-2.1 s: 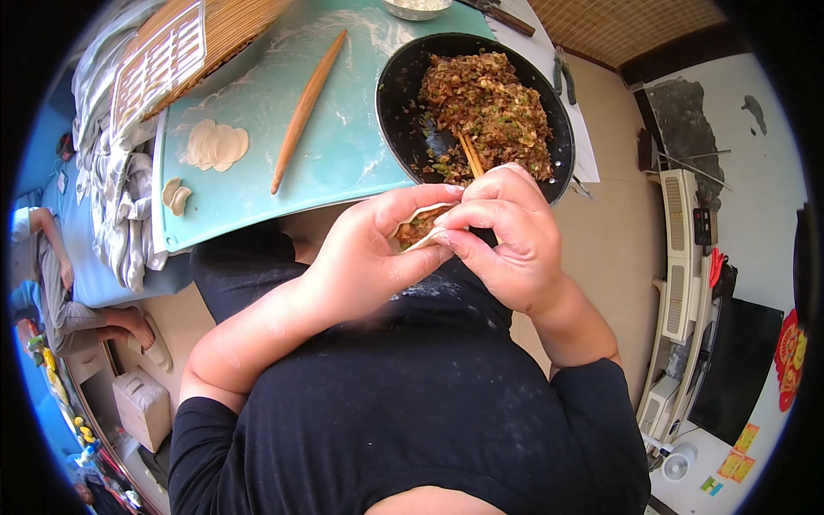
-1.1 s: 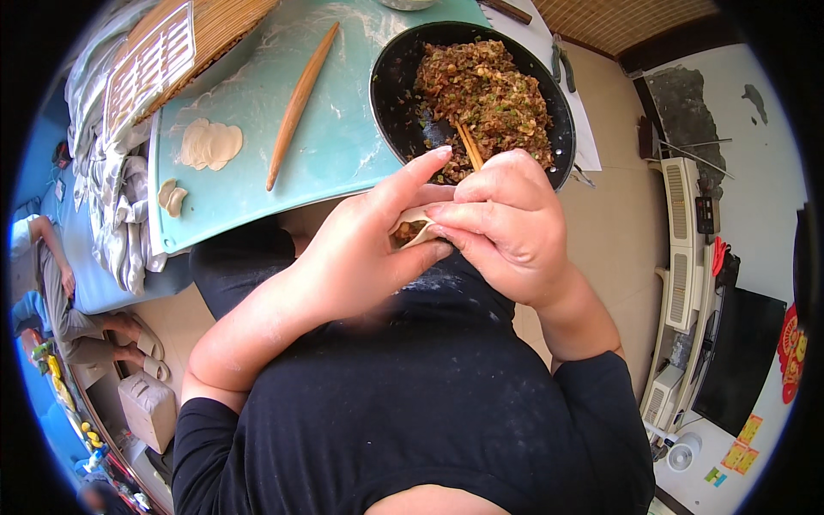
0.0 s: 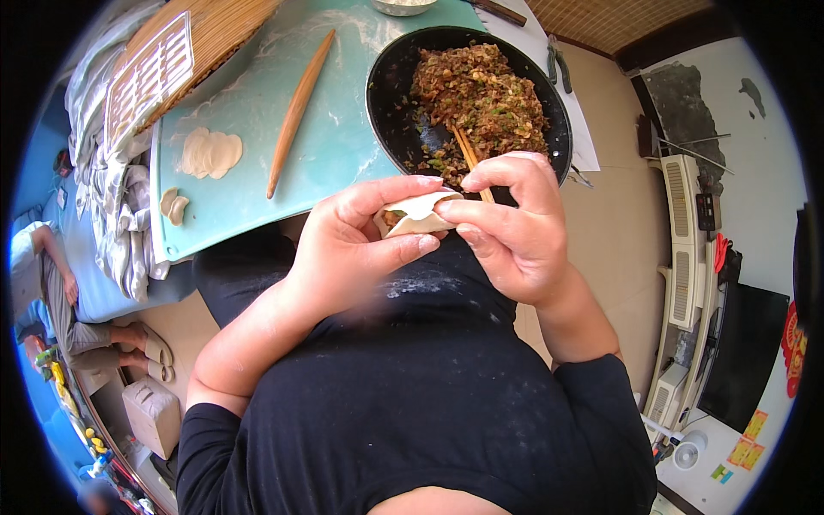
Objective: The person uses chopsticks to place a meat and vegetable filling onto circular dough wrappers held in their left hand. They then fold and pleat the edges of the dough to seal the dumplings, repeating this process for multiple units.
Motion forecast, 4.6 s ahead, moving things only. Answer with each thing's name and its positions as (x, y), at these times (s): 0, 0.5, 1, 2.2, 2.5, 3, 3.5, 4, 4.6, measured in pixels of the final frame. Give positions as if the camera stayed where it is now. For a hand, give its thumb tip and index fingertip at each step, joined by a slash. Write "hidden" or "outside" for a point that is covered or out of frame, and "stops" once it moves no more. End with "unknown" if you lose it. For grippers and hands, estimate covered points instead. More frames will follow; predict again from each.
filled dough dumpling: (416, 215) (416, 207) (410, 205) (409, 209) (418, 212) (420, 224) (427, 230) (415, 240) (418, 234)
left hand: (428, 242)/(432, 179) (420, 234)/(422, 173) (414, 235)/(421, 176) (428, 230)/(425, 173) (433, 236)/(423, 168) (441, 245)/(433, 180) (442, 254)/(438, 191) (445, 262)/(441, 191) (438, 251)/(420, 157)
right hand: (464, 223)/(455, 204) (448, 230)/(459, 214) (456, 219)/(458, 194) (444, 223)/(453, 205) (436, 232)/(441, 178) (447, 225)/(446, 200) (443, 238)/(438, 174) (441, 246)/(424, 216) (437, 246)/(427, 208)

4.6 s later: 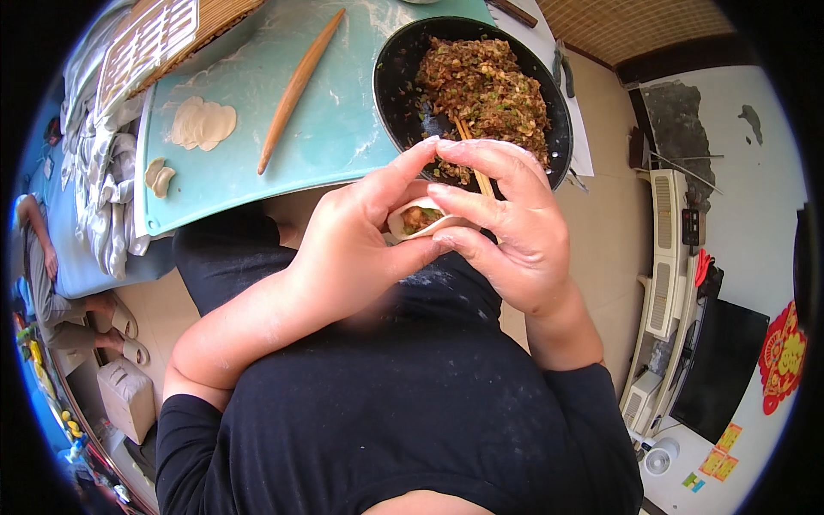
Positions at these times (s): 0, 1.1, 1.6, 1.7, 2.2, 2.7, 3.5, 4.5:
filled dough dumpling: (425, 220) (460, 176) (462, 177) (463, 178) (466, 184) (465, 183) (460, 190) (467, 201)
left hand: (442, 239)/(434, 141) (415, 176)/(418, 151) (422, 192)/(422, 170) (417, 190)/(420, 177) (419, 184)/(430, 149) (435, 202)/(444, 170) (441, 199)/(448, 160) (437, 213)/(448, 179)
right hand: (444, 234)/(440, 193) (477, 200)/(475, 148) (465, 208)/(480, 166) (461, 209)/(477, 169) (470, 212)/(483, 162) (460, 204)/(477, 165) (463, 211)/(473, 195) (459, 213)/(468, 188)

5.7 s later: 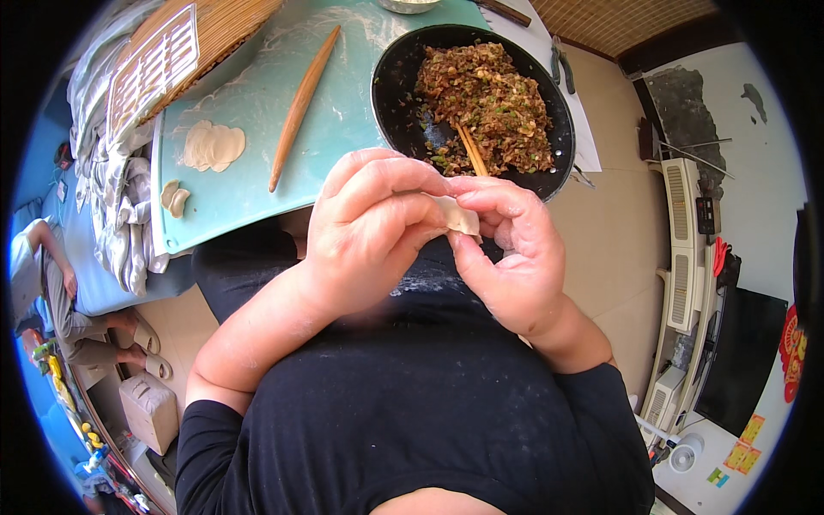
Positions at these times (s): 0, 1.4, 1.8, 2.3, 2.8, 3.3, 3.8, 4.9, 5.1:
filled dough dumpling: (457, 216) (429, 207) (430, 213) (415, 217) (196, 204) (187, 209) stops
round dough wrapper: hidden hidden hidden hidden hidden hidden hidden (247, 142) (287, 144)
pair of wooden chopsticks: (476, 160) (476, 160) (476, 160) (476, 160) (476, 160) (493, 200) (512, 183) (542, 142) (524, 146)
left hand: (436, 229)/(437, 213) (424, 227)/(434, 175) (418, 218)/(419, 175) (415, 214)/(431, 185) (206, 199)/(193, 191) (222, 152)/(219, 149) (226, 139)/(224, 134) (218, 154)/(234, 128) (249, 145)/(285, 119)
right hand: (455, 237)/(462, 194) (450, 227)/(471, 217) (449, 222)/(470, 227) (434, 207)/(446, 207) (520, 184)/(515, 193) (519, 205)/(504, 182) (519, 196)/(520, 172) (515, 118)/(508, 114) (497, 123)/(492, 122)

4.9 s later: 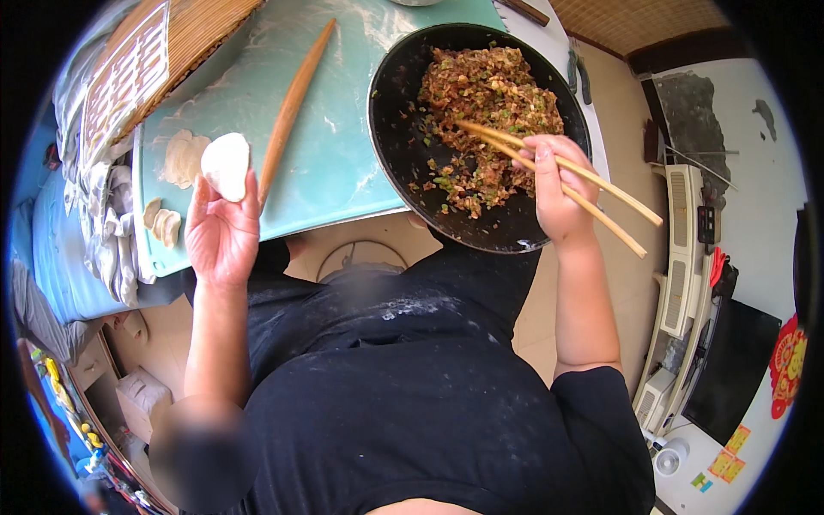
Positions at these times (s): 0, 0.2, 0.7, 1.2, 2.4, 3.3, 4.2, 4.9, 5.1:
round dough wrapper: (227, 166) (270, 171) (333, 211) (358, 228) (377, 232) (396, 243) (419, 184) (387, 215) (391, 243)
pair of wooden chopsticks: (561, 178) (544, 179) (563, 180) (556, 211) (547, 207) (576, 229) (505, 310) (584, 249) (584, 255)
left hand: (195, 182)/(212, 151) (227, 177)/(268, 139) (303, 199)/(338, 177) (349, 220)/(370, 199) (367, 215)/(389, 207) (386, 226)/(411, 218) (393, 159)/(437, 161) (355, 187)/(405, 185) (364, 215)/(405, 216)
right hand: (534, 148)/(526, 141) (513, 150)/(507, 148) (536, 155)/(527, 152) (532, 194)/(517, 186) (520, 184)/(506, 181) (596, 204)/(564, 205) (485, 335)/(486, 302) (574, 223)/(553, 214) (574, 232)/(551, 223)

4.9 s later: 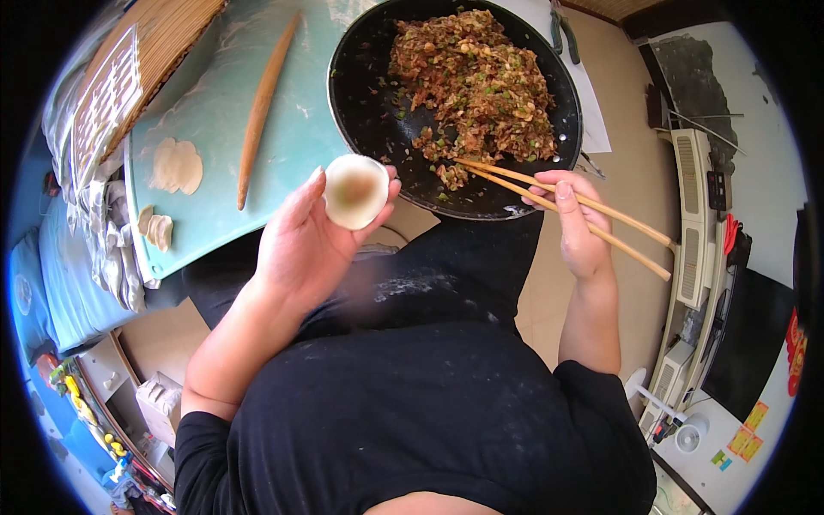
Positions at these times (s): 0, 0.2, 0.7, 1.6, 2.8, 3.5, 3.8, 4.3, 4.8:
round dough wrapper: (355, 192) (366, 221) (368, 213) (382, 144) (396, 163) (405, 187) (356, 195) (356, 224) (360, 222)
pair of wooden chopsticks: (566, 206) (564, 212) (543, 224) (525, 213) (556, 180) (549, 172) (583, 163) (559, 176) (549, 180)
left hand: (318, 168)/(373, 160) (335, 195)/(380, 192) (337, 194)/(374, 185) (339, 122)/(389, 109) (351, 128)/(414, 126) (362, 142)/(425, 150) (315, 163)/(378, 159) (322, 192)/(372, 195) (323, 191)/(376, 191)
right hand: (563, 183)/(540, 176) (563, 192)/(538, 185) (556, 208)/(523, 198) (581, 231)/(540, 197) (642, 181)/(603, 173) (638, 158)/(601, 157) (629, 160)/(596, 153) (554, 155)/(533, 150) (539, 157)/(524, 153)

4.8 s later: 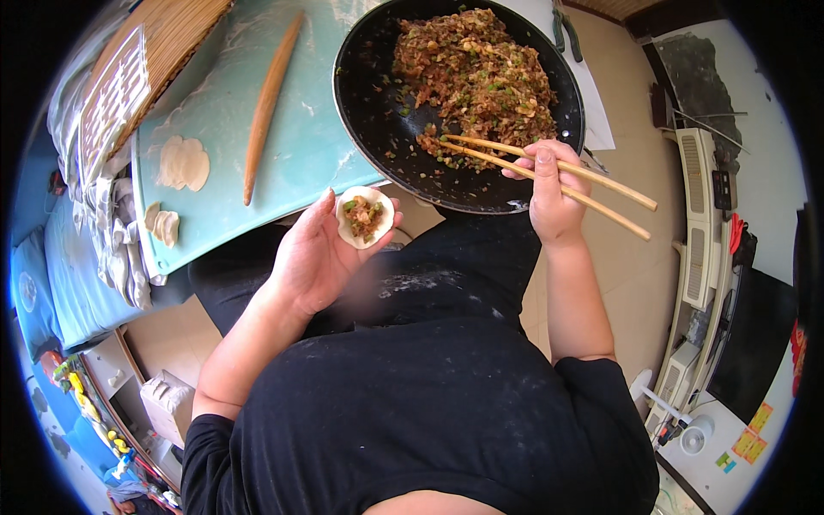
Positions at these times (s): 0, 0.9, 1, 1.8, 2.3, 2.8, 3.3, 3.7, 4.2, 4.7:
round dough wrapper: (364, 216) (372, 210) (374, 213) (376, 222) (362, 210) (349, 209) (354, 202) (403, 217) (410, 229) (403, 236)
pair of wooden chopsticks: (551, 174) (535, 205) (529, 205) (517, 198) (503, 186) (570, 162) (495, 214) (457, 188) stops
left hand: (328, 186)/(380, 187) (321, 172)/(392, 170) (322, 175)/(395, 174) (330, 182)/(393, 184) (308, 179)/(380, 173) (313, 180)/(366, 172) (317, 171)/(372, 166) (368, 171)/(425, 175) (402, 206)/(434, 191) (424, 272)/(437, 196)
right hand: (541, 151)/(526, 148) (635, 190)/(588, 189) (625, 181)/(580, 183) (606, 161)/(564, 169) (591, 156)/(552, 163) (615, 157)/(587, 154) (502, 198)/(488, 184) (437, 261)/(408, 251) (429, 264)/(413, 265) (433, 250)/(442, 242)

